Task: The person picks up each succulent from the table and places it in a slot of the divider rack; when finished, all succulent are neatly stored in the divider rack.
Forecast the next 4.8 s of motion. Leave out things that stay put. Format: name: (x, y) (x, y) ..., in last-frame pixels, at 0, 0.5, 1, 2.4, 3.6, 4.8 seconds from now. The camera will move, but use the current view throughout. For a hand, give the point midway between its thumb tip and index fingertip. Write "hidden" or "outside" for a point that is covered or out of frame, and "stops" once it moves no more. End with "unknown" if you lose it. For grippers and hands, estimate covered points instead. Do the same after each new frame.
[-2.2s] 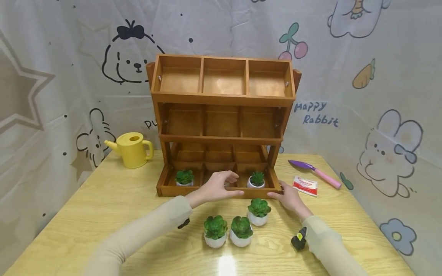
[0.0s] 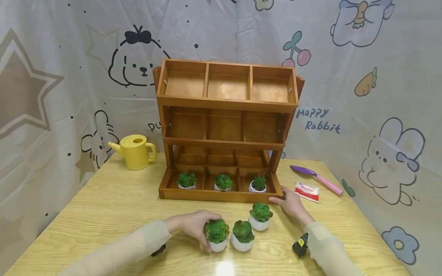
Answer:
green succulent in white pot: (217, 235) (216, 235) (216, 233) (208, 188) (190, 143) (185, 128)
left hand: (219, 237) (218, 237) (217, 235) (213, 188) (196, 142) (189, 125)

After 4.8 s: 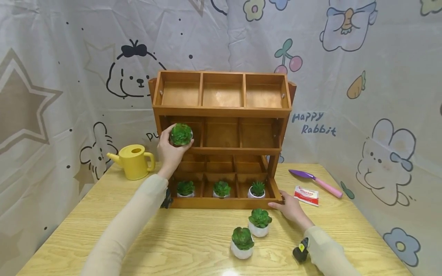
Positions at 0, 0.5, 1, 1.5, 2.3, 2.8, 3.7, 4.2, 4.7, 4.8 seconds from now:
left hand: (185, 132) (187, 133) (189, 135) (190, 135) (191, 136) (190, 136) (189, 136) (187, 130) (211, 153) (218, 162)

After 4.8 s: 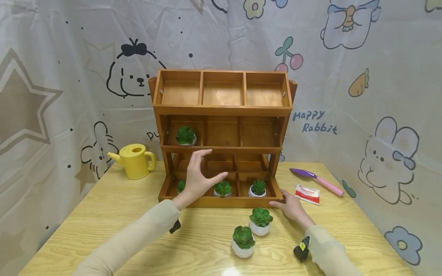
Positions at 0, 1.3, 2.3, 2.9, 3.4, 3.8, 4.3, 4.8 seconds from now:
green succulent in white pot: (243, 241) (243, 241) (244, 242) (243, 240) (239, 236) (237, 235) (234, 226) (230, 200)
left hand: (219, 161) (241, 240) (245, 244) (244, 244) (241, 239) (240, 237) (237, 229) (235, 202)

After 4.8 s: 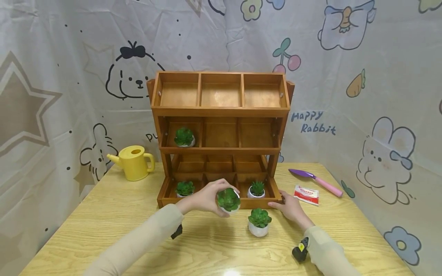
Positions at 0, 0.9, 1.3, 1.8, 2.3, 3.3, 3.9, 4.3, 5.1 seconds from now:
green succulent in white pot: (229, 201) (223, 163) (222, 151) (222, 143) (221, 140) (224, 136) stops
left hand: (233, 203) (229, 162) (225, 151) (225, 141) (224, 138) stops

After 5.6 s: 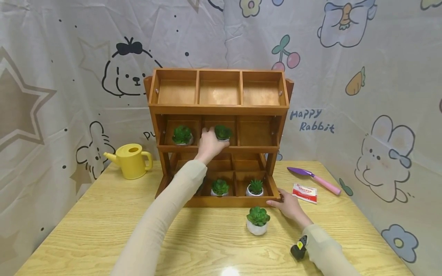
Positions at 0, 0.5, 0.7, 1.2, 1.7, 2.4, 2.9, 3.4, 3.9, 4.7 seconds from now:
left hand: (222, 136) (222, 136) (221, 135) (221, 135) (222, 135) (222, 132) (229, 145) (251, 186) (254, 213) (254, 223)

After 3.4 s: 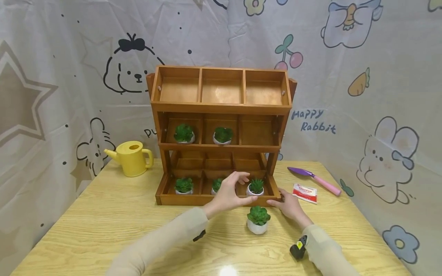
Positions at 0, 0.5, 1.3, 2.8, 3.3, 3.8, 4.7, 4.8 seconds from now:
green succulent in white pot: (258, 219) (258, 219) (259, 220) (258, 219) (259, 218) (260, 215) (258, 198) (258, 195)
left hand: (252, 185) (254, 213) (255, 223) (259, 221) (260, 222) (260, 217) (263, 198) (263, 194)

